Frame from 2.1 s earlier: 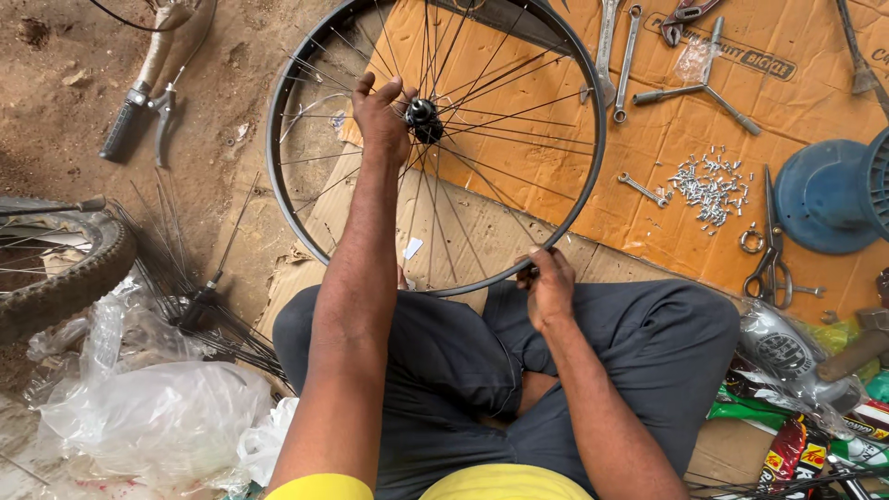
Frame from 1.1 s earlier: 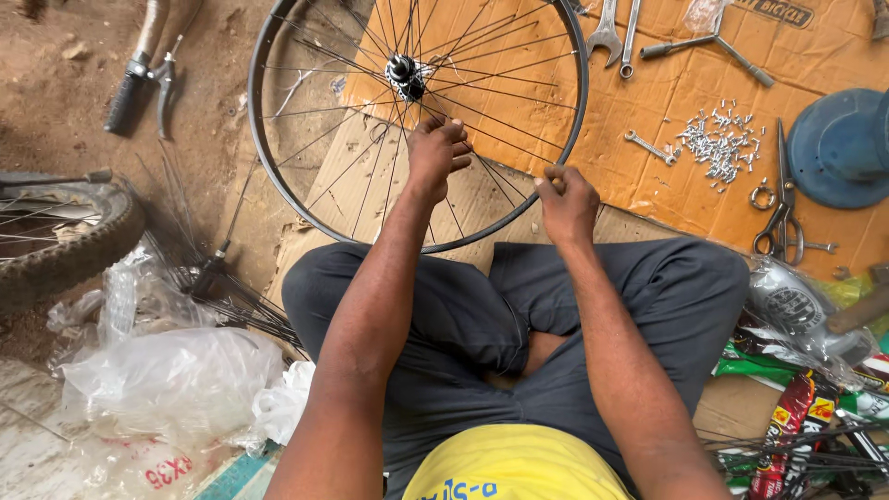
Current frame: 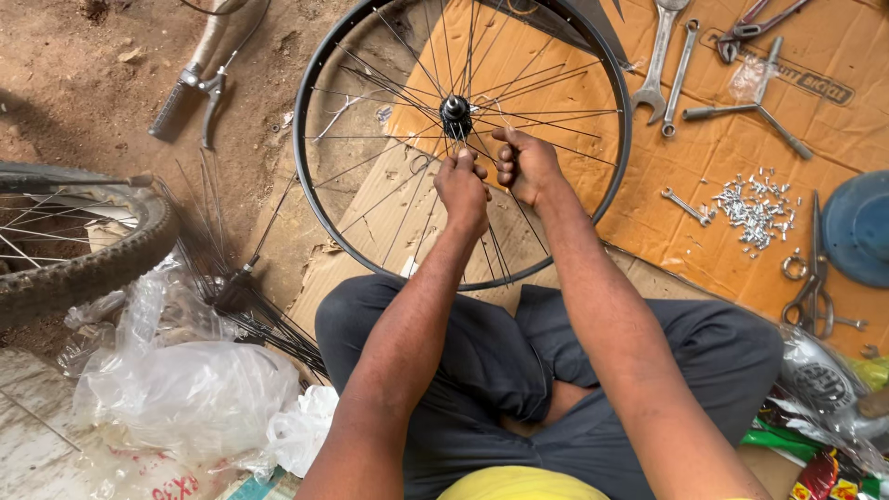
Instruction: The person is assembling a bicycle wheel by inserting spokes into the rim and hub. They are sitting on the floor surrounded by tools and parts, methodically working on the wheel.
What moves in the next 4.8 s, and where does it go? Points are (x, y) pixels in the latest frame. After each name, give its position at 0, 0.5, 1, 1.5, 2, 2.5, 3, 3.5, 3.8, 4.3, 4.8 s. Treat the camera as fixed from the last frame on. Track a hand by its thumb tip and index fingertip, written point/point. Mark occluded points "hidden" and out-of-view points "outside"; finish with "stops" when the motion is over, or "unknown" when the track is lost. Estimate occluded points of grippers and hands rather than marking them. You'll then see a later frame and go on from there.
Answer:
black spoked bicycle wheel without tire: (461, 133) (460, 127) (451, 130) (445, 140) (474, 148) (471, 147) (474, 141) (472, 141) (477, 140) (478, 140) (470, 135)
left hand: (466, 150)/(476, 157) (460, 145)/(467, 149) (484, 149)/(485, 146) (501, 222)/(492, 216) (554, 252)/(542, 260) (549, 246)/(536, 245) (550, 243)/(536, 242) (549, 242)/(535, 243) (553, 256)/(537, 254) (552, 251)/(538, 252) (555, 260)/(544, 257)
right hand: (509, 126)/(496, 134) (480, 85)/(483, 97) (575, 186)/(569, 187) (590, 288)/(583, 274) (577, 288)/(574, 287) (554, 277)/(561, 273) (550, 274)/(552, 272) (547, 272)/(556, 274) (545, 272)/(548, 271) (550, 275)/(554, 273) (555, 269)/(557, 269)

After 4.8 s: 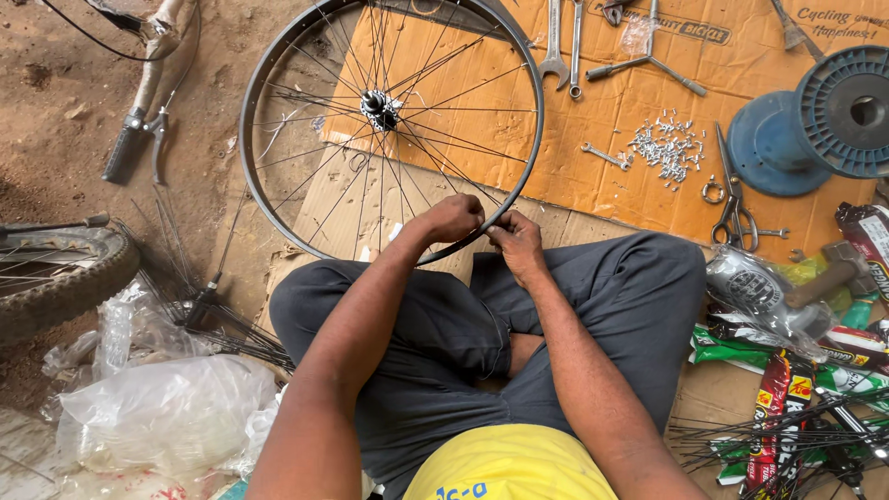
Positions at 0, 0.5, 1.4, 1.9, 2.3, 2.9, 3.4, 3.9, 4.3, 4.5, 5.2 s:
left hand: (488, 221)/(481, 222) (482, 219)/(480, 218) (489, 219)/(480, 224) (484, 217)/(475, 224) (489, 217)/(477, 227) (489, 220)/(481, 223) (444, 220)/(440, 216) (477, 204)/(473, 209) (476, 199)/(474, 209) (478, 195)/(477, 206) (479, 189)/(481, 200)
right hand: (490, 228)/(491, 228) (488, 230)/(491, 230) (490, 229)/(490, 230) (553, 207)/(550, 205) (549, 199)/(549, 193) (526, 211)/(527, 207) (504, 221)/(507, 216) (487, 222)/(489, 217) (481, 216)/(483, 217) (484, 212)/(486, 212) (485, 207)/(489, 204)

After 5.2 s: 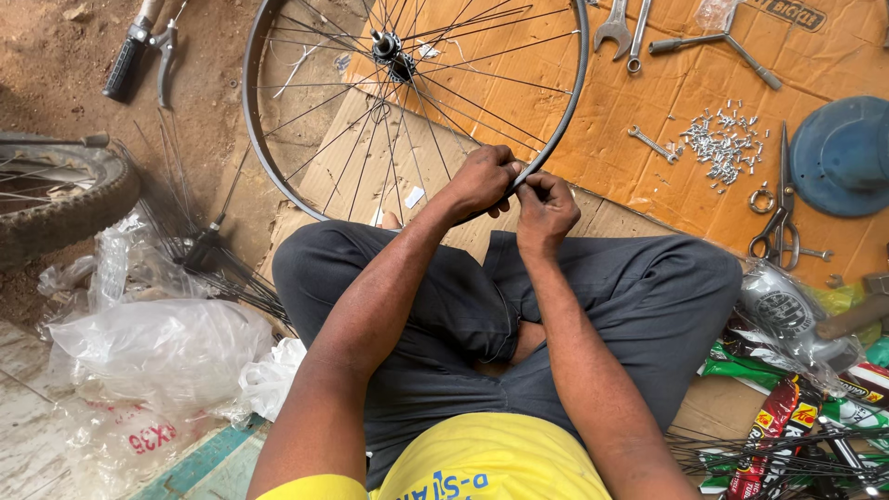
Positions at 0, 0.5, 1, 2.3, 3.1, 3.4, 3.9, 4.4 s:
black spoked bicycle wheel without tire: (414, 72) (414, 71) (417, 80) (412, 77) (411, 66) (425, 68) outside (499, 32)
left hand: (519, 163)/(519, 175) (519, 165)/(518, 176) (521, 160)/(506, 178) (520, 162)/(508, 182) (508, 193)/(507, 188) (512, 192)/(506, 189) (479, 181)/(482, 179) (490, 210)/(494, 208)
right hand: (521, 183)/(527, 181) (525, 184)/(537, 179) (524, 181)/(529, 181) (530, 184)/(535, 181) (440, 30)/(438, 30) (448, 25)/(450, 26) outside (568, 18)/(566, 35)

